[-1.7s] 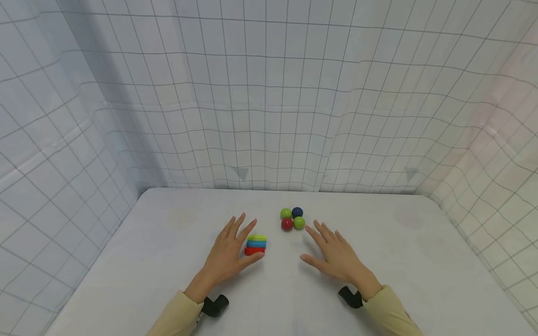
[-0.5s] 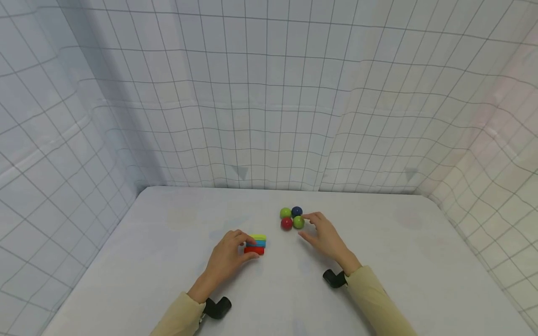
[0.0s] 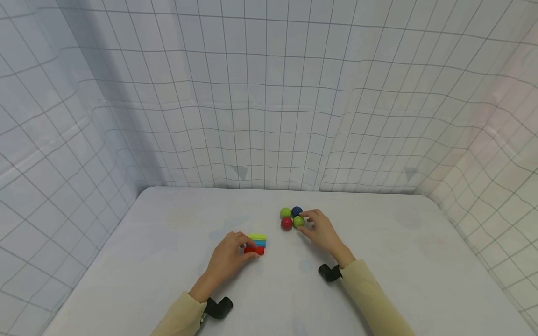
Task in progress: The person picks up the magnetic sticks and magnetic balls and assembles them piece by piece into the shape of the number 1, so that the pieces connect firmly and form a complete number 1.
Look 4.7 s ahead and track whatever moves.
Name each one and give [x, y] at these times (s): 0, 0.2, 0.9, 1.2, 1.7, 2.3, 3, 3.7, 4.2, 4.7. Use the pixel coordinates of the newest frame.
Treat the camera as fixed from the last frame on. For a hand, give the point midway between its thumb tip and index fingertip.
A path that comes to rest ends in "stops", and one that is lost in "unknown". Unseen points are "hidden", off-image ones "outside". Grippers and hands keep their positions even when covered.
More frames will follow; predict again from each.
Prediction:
red magnetic stick: [255, 250] [255, 250] [255, 251] [255, 251] [256, 251] [256, 252] [256, 253] [258, 255] [259, 255] [271, 255]
left hand: [248, 252] [248, 252] [247, 252] [246, 252] [247, 253] [247, 254] [247, 254] [251, 257] [254, 256] [265, 258]

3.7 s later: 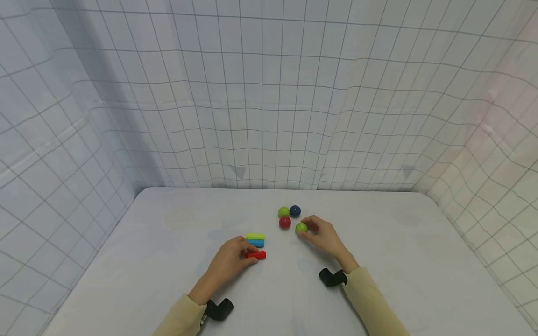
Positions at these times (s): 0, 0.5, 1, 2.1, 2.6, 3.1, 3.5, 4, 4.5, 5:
red magnetic stick: [256, 255] [258, 255] [270, 255] [289, 246] stops
left hand: [250, 257] [252, 256] [263, 257] [282, 248] stops

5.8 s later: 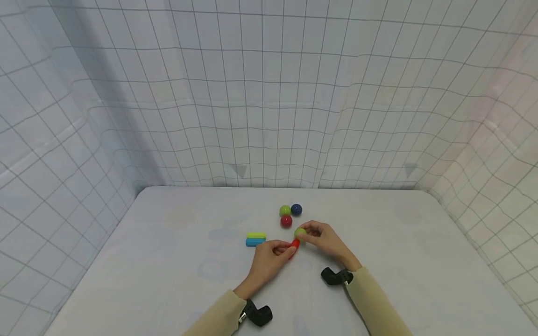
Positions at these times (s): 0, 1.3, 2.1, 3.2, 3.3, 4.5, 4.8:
left hand: [285, 247] [281, 238] [278, 219] [276, 221] [276, 221] [275, 225] [275, 227]

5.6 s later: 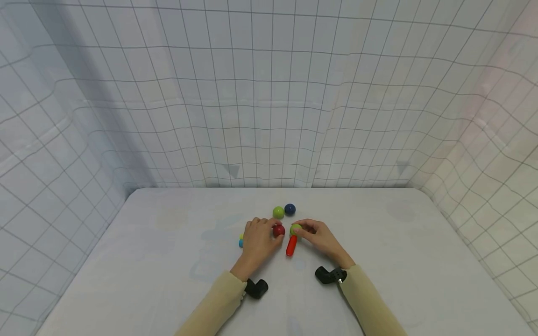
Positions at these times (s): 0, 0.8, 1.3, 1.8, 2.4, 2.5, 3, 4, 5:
red magnetic ball: [279, 231] [278, 234] [278, 241] [277, 248] [281, 253] [282, 253] [283, 253] stops
left hand: [272, 229] [271, 233] [273, 242] [271, 249] [274, 254] stops
right hand: [285, 229] [287, 226] [287, 224] [288, 224] [289, 224] [289, 223] [288, 224] [289, 223] [286, 251]

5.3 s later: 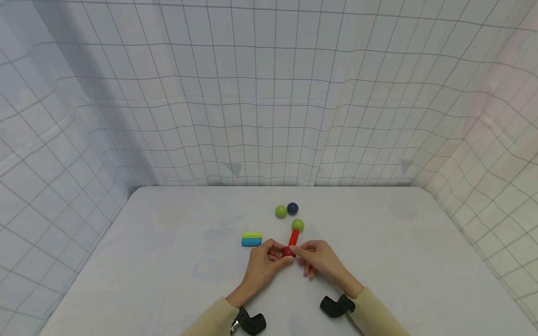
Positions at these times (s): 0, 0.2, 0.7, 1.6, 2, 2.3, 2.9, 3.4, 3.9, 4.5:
blue magnetic stick: [251, 242] [251, 242] [251, 242] [251, 242] [251, 242] [251, 242] [252, 243] [252, 245] [257, 249] [260, 252]
left hand: [281, 253] [281, 253] [282, 253] [274, 248] [257, 242] [247, 242] [246, 244] [245, 246] [251, 251] [254, 254]

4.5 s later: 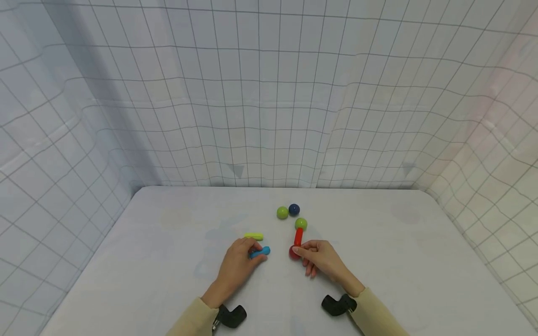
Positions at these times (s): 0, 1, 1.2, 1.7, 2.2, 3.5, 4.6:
blue magnetic stick: [261, 252] [274, 258] [279, 259] [286, 269] [290, 270] [295, 268] [297, 265]
left hand: [255, 254] [267, 259] [272, 262] [280, 267] [284, 269] [288, 266] [290, 263]

